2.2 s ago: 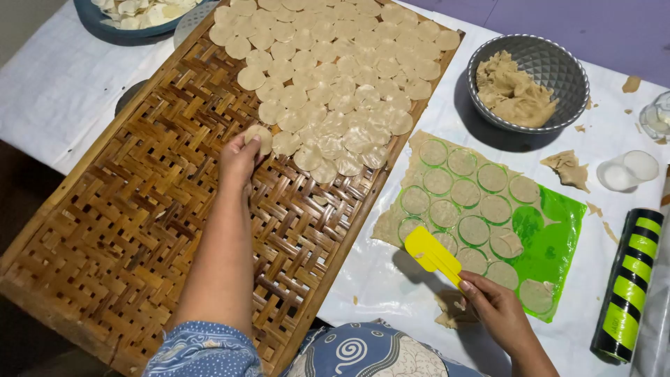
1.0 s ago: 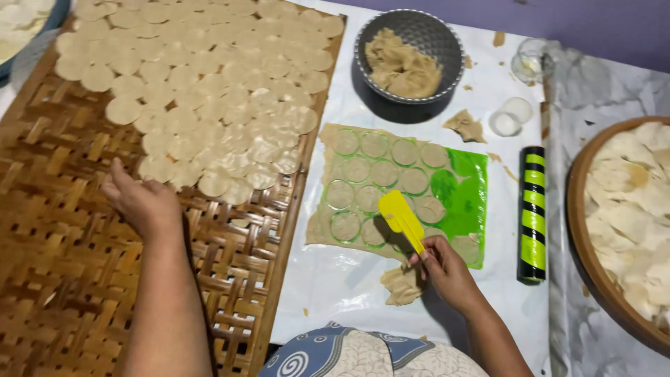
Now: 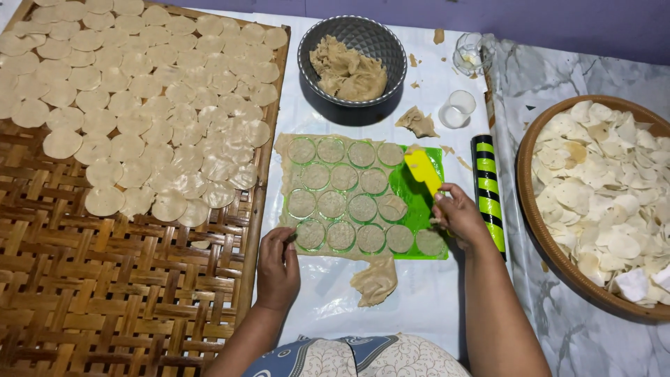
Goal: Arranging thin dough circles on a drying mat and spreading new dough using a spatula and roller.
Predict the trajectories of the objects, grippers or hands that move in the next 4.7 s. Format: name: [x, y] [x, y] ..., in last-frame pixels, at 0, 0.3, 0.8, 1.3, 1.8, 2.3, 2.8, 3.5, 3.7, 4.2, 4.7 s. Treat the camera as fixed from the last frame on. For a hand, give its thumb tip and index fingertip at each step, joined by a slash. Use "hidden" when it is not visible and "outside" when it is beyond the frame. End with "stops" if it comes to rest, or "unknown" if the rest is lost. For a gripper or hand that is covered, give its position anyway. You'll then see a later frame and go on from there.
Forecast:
yellow spatula: [423, 170] [425, 128] [425, 157] [412, 163] [415, 181] [411, 167] [359, 202] [332, 239] [340, 235] [347, 229] [395, 193]
thin dough circle: [390, 155] [390, 155] [390, 155] [390, 155] [390, 155] [391, 154] [331, 196] [266, 232] [197, 236] [150, 225] [152, 228]
left hand: [291, 245]/[295, 233] [288, 246]/[293, 235] [286, 251]/[288, 235] [287, 252]/[289, 236] [289, 252]/[292, 237] [290, 251]/[293, 237] [314, 232]/[314, 214] [251, 228]/[257, 222] [184, 238]/[191, 230] [137, 224]/[140, 216] [149, 230]/[126, 216]
right hand: [439, 196]/[436, 190] [446, 161]/[438, 142] [438, 189]/[437, 177] [418, 192]/[421, 190] [444, 210]/[431, 193] [436, 194]/[424, 178] [400, 227]/[377, 211] [384, 258]/[358, 243] [388, 254]/[365, 239] [393, 251]/[370, 234] [420, 230]/[413, 219]

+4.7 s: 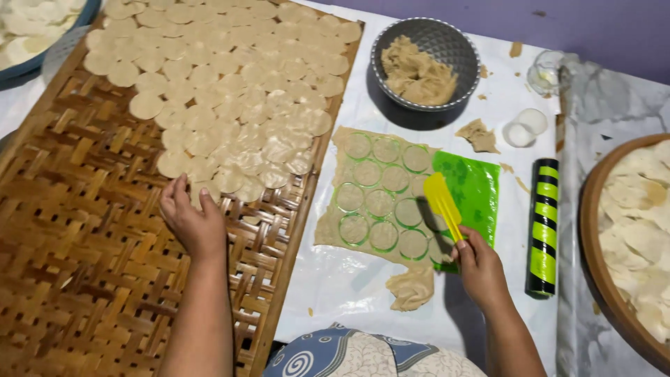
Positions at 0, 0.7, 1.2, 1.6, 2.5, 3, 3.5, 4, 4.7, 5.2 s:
yellow spatula: [443, 202] [488, 238] [470, 219] [477, 225] [463, 229] [414, 251] [380, 257] [397, 247] [403, 247] [523, 235]
thin dough circle: [438, 216] [438, 216] [438, 216] [438, 216] [443, 211] [387, 240] [335, 248] [187, 194] [190, 188] [199, 190]
left hand: [204, 194]/[187, 177] [340, 241]/[347, 228] [336, 238]/[345, 228] [335, 239]/[346, 229] [336, 238]/[346, 229] [390, 270]/[396, 239] [324, 233]/[334, 227] [179, 197]/[175, 179] [179, 194]/[141, 166] [320, 222]/[317, 200]
right hand: [463, 245]/[457, 232] [521, 270]/[511, 256] [491, 250]/[482, 238] [498, 256]/[487, 244] [491, 258]/[487, 242] [451, 271]/[439, 257] [425, 273]/[416, 270] [436, 266]/[426, 262] [442, 270]/[431, 263] [531, 276]/[521, 277]

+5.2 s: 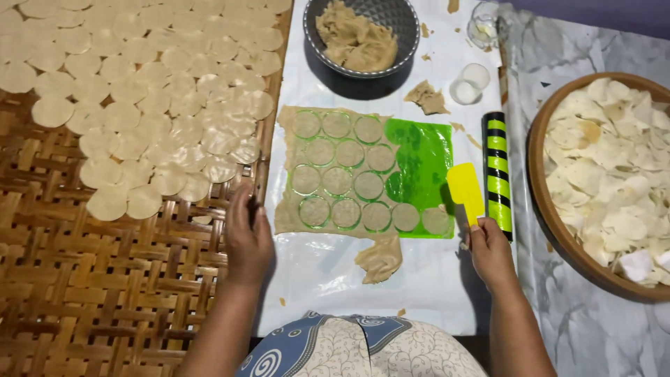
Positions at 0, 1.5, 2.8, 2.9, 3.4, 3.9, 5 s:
yellow spatula: [466, 190] [413, 218] [369, 208] [372, 208] [371, 204] [382, 202] [432, 208]
thin dough circle: [435, 220] [399, 220] [72, 176] [84, 177] [89, 179] [95, 186] [95, 186]
left hand: [260, 211]/[252, 189] [324, 220]/[335, 203] [75, 190]/[85, 161] [104, 207]/[106, 176] [110, 227]/[105, 182] [118, 231]/[93, 183] [315, 237]/[321, 203]
right hand: [477, 227]/[469, 230] [429, 247]/[427, 259] [395, 238]/[397, 234] [396, 237]/[399, 234] [397, 235]/[397, 231] [404, 234]/[404, 232] [441, 237]/[444, 243]

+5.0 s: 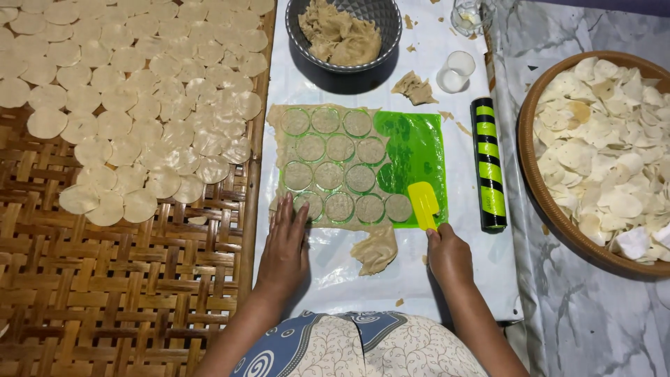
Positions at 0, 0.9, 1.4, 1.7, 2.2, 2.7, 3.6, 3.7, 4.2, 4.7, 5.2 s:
yellow spatula: [423, 203] [368, 226] [340, 245] [347, 239] [363, 225] [432, 228] [362, 233] [349, 242] [359, 264] [393, 213] [420, 93]
thin dough circle: [398, 207] [366, 207] [304, 216] [242, 183] [240, 177] [240, 177] [235, 175] stops
lump of dough trimmings: [375, 249] [375, 249] [375, 249] [375, 249] [375, 249] [375, 249] [346, 252] [343, 253] [338, 264] [373, 201] [404, 83]
left hand: [303, 238]/[307, 204] [317, 219]/[336, 226] [288, 218]/[297, 213] [240, 189]/[238, 178] [229, 182]/[232, 171] [246, 194]/[235, 169] [341, 257]/[326, 229] [336, 255]/[315, 227] [337, 250]/[326, 245] [300, 229]/[292, 211] [303, 233]/[297, 213]
right hand: [433, 231]/[436, 237] [399, 251]/[399, 246] [382, 263]/[364, 244] [390, 261]/[371, 241] [402, 252]/[387, 231] [454, 252]/[459, 262] [390, 250]/[393, 253] [377, 255]/[379, 259] [380, 268]/[381, 276] [413, 227]/[410, 236] [432, 124]/[431, 108]

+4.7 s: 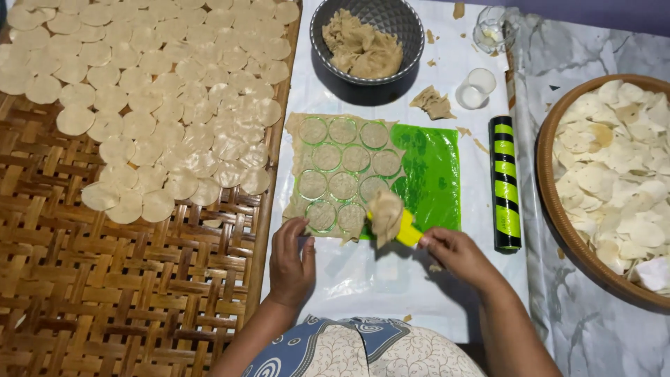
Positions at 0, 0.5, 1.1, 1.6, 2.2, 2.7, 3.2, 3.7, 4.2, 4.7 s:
yellow spatula: [404, 228] [437, 109] [424, 219] [421, 196] [418, 174] [402, 154] [406, 145] [395, 160] [405, 153] [430, 106]
lump of dough trimmings: [385, 216] [422, 99] [435, 104] stops
right hand: [424, 243]/[420, 252] [447, 140]/[447, 124] [451, 237]/[453, 245] [438, 220]/[431, 229] [435, 201]/[426, 209] [417, 172]/[412, 181] [426, 168]/[427, 163] [416, 188]/[417, 187] [426, 181]/[429, 181] [446, 142]/[448, 137]

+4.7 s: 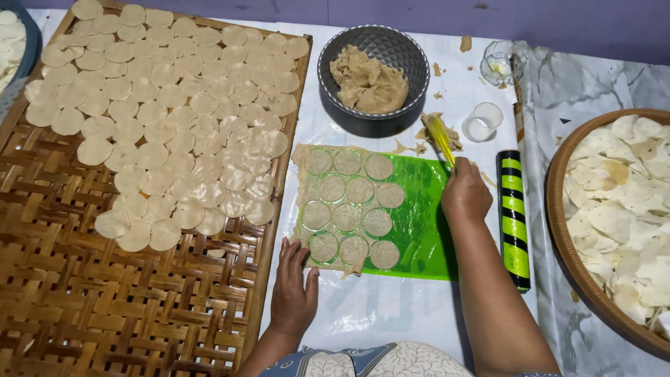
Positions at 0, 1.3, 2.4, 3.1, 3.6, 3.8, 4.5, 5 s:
yellow spatula: [439, 137] [417, 193] [395, 216] [338, 268] [368, 244] [373, 242] [371, 240] [435, 191]
thin dough circle: [389, 196] [389, 196] [382, 209] [310, 255] [171, 221] [108, 196] [110, 172] [102, 176]
left hand: [315, 270]/[308, 250] [316, 272]/[309, 251] [305, 263]/[311, 246] [310, 252]/[319, 244] [159, 224]/[161, 214] [98, 197]/[96, 188] [92, 173]/[96, 164] [145, 177]/[134, 167]
right hand: [456, 172]/[457, 167] [426, 221]/[428, 224] [409, 244]/[407, 252] [382, 280]/[361, 264] [402, 270]/[390, 251] [405, 272]/[394, 252] [403, 271]/[391, 251] [440, 231]/[445, 208]

